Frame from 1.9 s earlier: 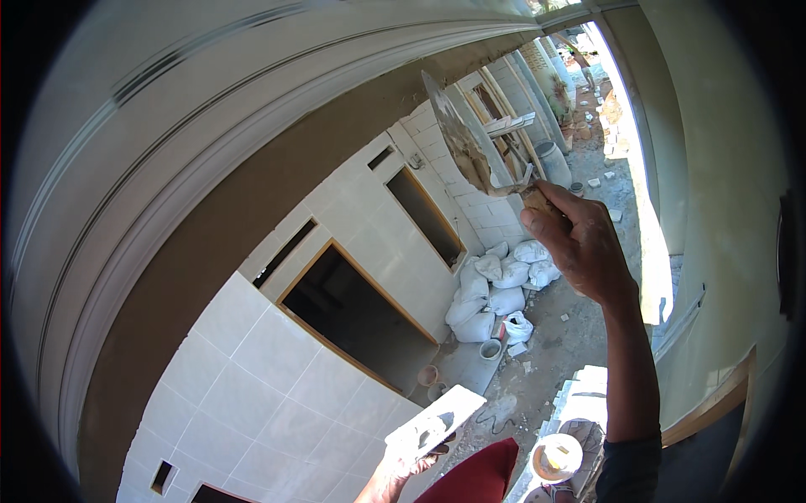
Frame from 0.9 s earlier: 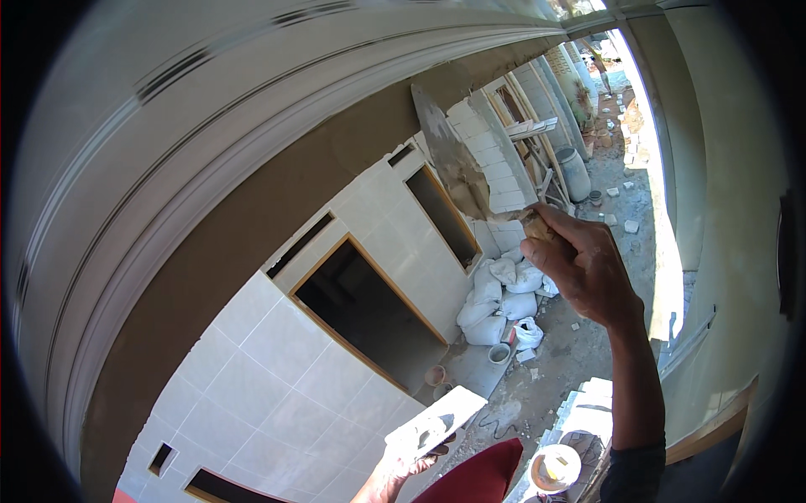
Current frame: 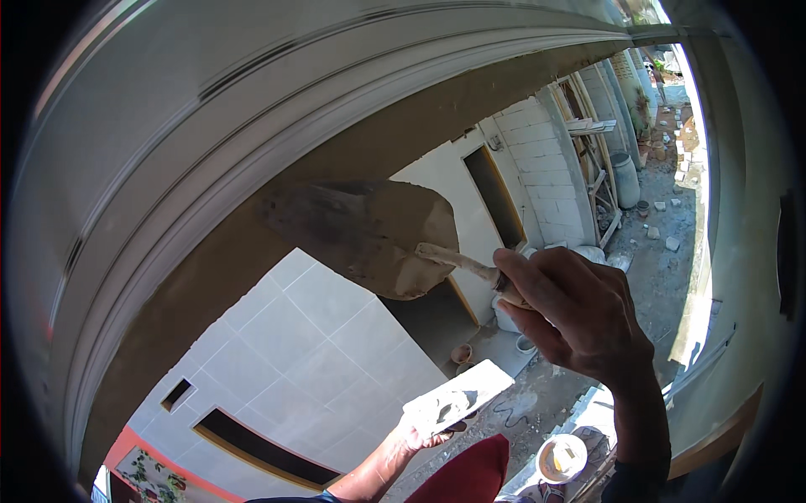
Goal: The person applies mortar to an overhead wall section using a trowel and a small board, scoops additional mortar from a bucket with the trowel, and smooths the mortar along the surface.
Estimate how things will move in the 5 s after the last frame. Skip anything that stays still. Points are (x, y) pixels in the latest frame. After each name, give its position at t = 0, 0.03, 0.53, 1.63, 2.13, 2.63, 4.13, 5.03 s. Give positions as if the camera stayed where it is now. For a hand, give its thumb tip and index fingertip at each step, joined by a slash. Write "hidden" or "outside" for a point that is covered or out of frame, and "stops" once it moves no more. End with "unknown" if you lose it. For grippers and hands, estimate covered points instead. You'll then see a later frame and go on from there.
pointed trowel with wooden handle: (409, 249) (405, 247) (548, 150) (473, 249) (422, 293) (433, 247) (431, 259) (375, 286)
small rectangular mortar board: (457, 397) (456, 397) (461, 391) (455, 399) (437, 407) (430, 406) (428, 412) (428, 413)
left hand: (437, 392)/(465, 394) (437, 392)/(465, 394) (441, 386)/(470, 388) (438, 392)/(465, 395) (420, 399)/(445, 401) (414, 398)/(440, 400) (409, 402)/(441, 407) (408, 405)/(438, 409)
right hand: (523, 299)/(516, 248) (521, 297)/(512, 246) (597, 192)/(600, 159) (538, 310)/(549, 268) (505, 371)/(518, 316) (533, 304)/(533, 259) (489, 344)/(503, 299) (462, 364)/(467, 314)

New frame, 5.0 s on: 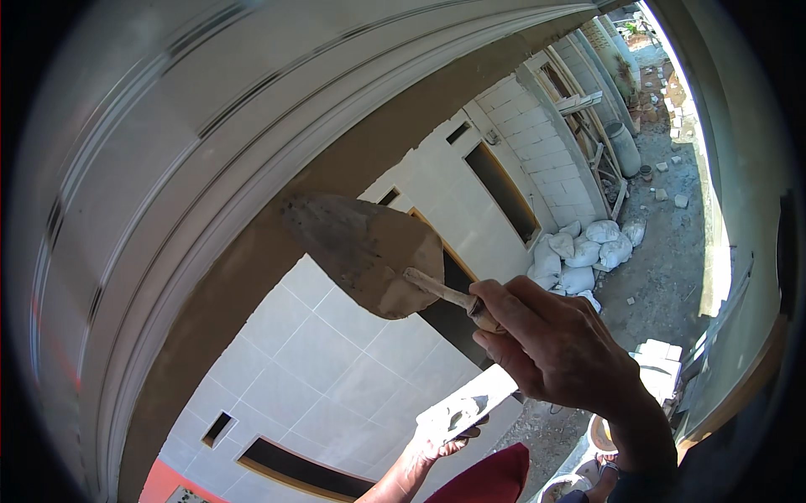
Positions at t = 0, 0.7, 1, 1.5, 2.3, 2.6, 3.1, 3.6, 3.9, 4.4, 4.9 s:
pointed trowel with wooden handle: (401, 272) (542, 138) (531, 146) (360, 322) (381, 298) (367, 305) (539, 131) (555, 108) (498, 173) (564, 166) (558, 116)
small rectangular mortar board: (470, 404) (468, 397) (467, 398) (435, 424) (452, 412) (447, 414) (484, 381) (498, 357) (499, 354) (449, 382) (441, 385)
left hand: (449, 399)/(479, 397) (451, 390)/(480, 390) (451, 392)/(479, 391) (450, 393)/(475, 391) (440, 393)/(466, 389) (436, 391)/(464, 385) (471, 374)/(496, 374) (483, 352)/(510, 349) (479, 349)/(506, 343) (439, 379)/(460, 380) (432, 382)/(451, 384)
right hand: (494, 332)/(491, 283) (584, 165)/(580, 164) (570, 166)/(568, 173) (442, 399)/(443, 347) (461, 378)/(459, 326) (459, 374)/(453, 325) (576, 156)/(578, 148) (583, 122)/(587, 138) (555, 225)/(551, 197) (590, 182)/(572, 181) (575, 109)/(553, 121)

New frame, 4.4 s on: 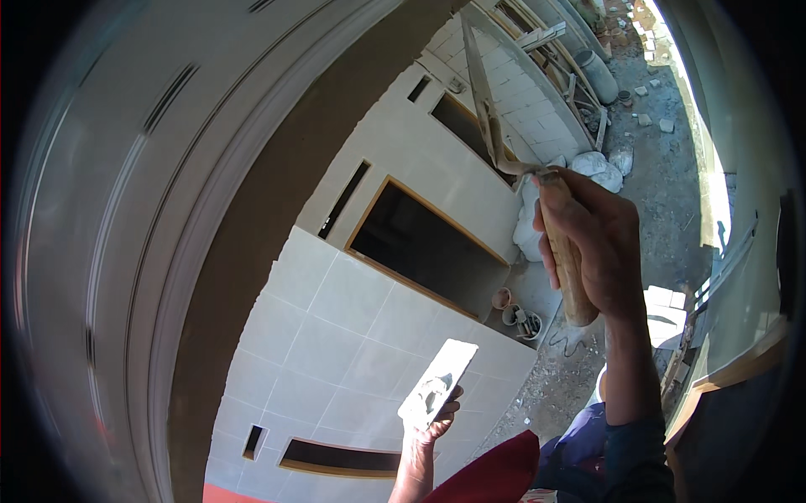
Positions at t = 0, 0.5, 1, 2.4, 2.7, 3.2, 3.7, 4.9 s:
pointed trowel with wooden handle: (516, 167) (504, 89) (433, 254) (500, 111) (458, 47) (362, 154) (258, 363) (268, 385)
small rectangular mortar board: (438, 382) (431, 385) (436, 388) (435, 379) (432, 377) (434, 378) (437, 362) (398, 411)
left hand: (429, 380)/(449, 379) (423, 384)/(441, 383) (421, 385)/(443, 382) (424, 376)/(447, 375) (422, 373)/(445, 373) (422, 374)/(444, 372) (418, 368)/(441, 366) (393, 391)/(413, 387)
right hand: (554, 193)/(532, 181) (526, 76)/(499, 94) (442, 201)/(411, 237) (518, 120)/(510, 146) (455, 41)/(461, 67) (368, 189)/(410, 205) (326, 455)/(327, 404) (367, 440)/(340, 399)

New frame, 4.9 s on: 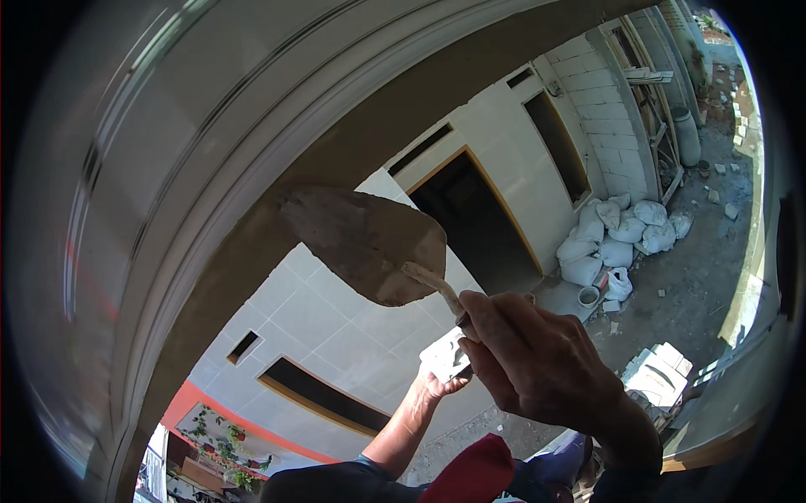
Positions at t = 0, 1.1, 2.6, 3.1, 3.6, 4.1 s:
pointed trowel with wooden handle: (401, 267) (565, 152) (433, 222) (607, 106) (434, 238) (602, 119)
small rectangular mortar board: (448, 352) (466, 338) (461, 342) (470, 338) (457, 349) (467, 343)
right hand: (480, 347)/(478, 296) (601, 187)/(596, 177) (510, 292)/(511, 251) (636, 131)/(630, 144) (504, 314)/(511, 268) (624, 109)/(599, 119)

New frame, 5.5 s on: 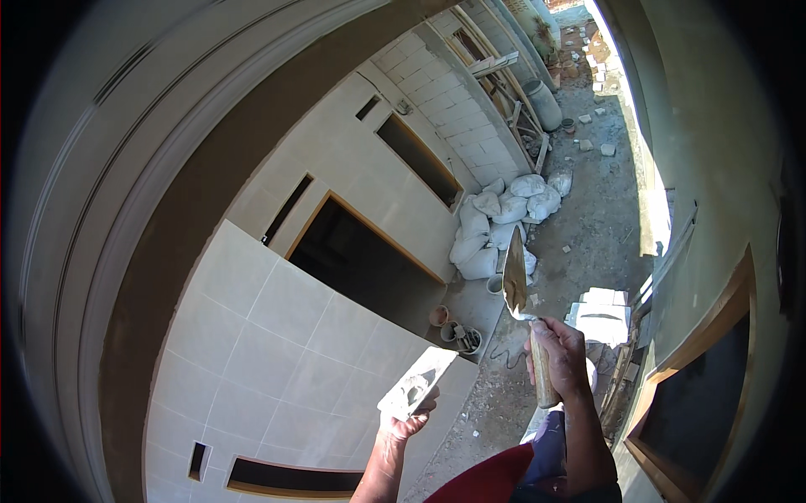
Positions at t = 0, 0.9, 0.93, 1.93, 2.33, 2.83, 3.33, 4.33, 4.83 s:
pointed trowel with wooden handle: (526, 317) (411, 185) (397, 200) (422, 237) (316, 351) (434, 356) (517, 355) (558, 212) (524, 108)
small rectangular mortar board: (418, 382) (418, 384) (418, 384) (415, 383) (406, 380) (395, 376) (430, 285) (477, 254) (482, 160)
left hand: (407, 379)/(425, 377) (404, 382)/(428, 377) (404, 382)/(427, 376) (404, 378)/(423, 376) (405, 399)/(409, 391) (391, 356)/(412, 353) (418, 279)/(437, 272) (444, 239)/(457, 225) (472, 151)/(494, 149)
right hand: (538, 321)/(527, 327) (433, 121)/(383, 151) (420, 141)/(370, 178) (449, 202)/(400, 229) (329, 310)/(298, 348) (462, 374)/(456, 367) (548, 359)/(549, 371) (591, 230)/(600, 225) (566, 145)/(574, 122)

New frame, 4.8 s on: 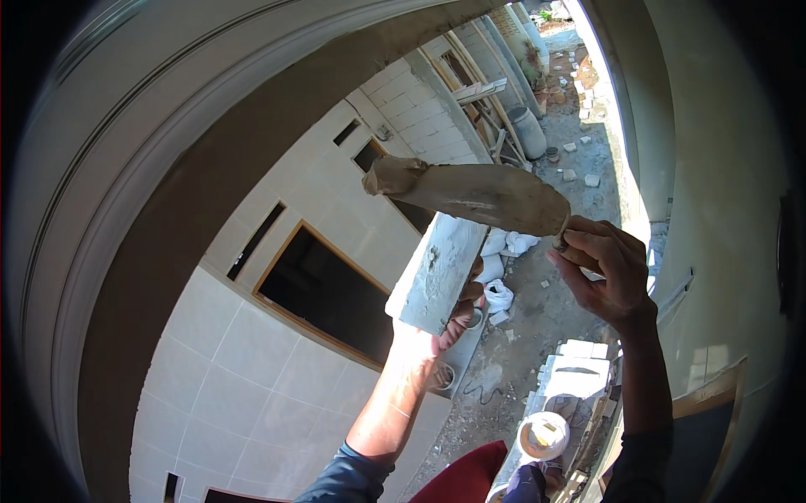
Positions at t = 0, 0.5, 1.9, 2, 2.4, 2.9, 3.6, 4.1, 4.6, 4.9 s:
pointed trowel with wooden handle: (504, 204) (459, 114) (467, 119) (483, 127) (405, 206) (468, 317) (700, 360) (727, 338) (724, 335) (722, 341)
small rectangular mortar board: (440, 268) (442, 200) (419, 339) (414, 346) (407, 355) (404, 346) (399, 374) (410, 389) (420, 410) (418, 424)
left hand: (428, 254)/(458, 253) (434, 191)/(464, 181) (414, 337)/(433, 337) (408, 344)/(428, 343) (401, 352)/(421, 351) (400, 327)/(419, 317) (388, 366)/(405, 356) (404, 389)/(422, 385) (415, 409)/(430, 409) (413, 423)/(427, 424)
right hand: (555, 256)/(572, 235) (506, 153)/(499, 139) (493, 104)/(479, 132) (513, 108)/(497, 142) (481, 207)/(460, 238) (513, 338)/(511, 341) (696, 396)/(704, 378) (727, 370)/(732, 352) stops

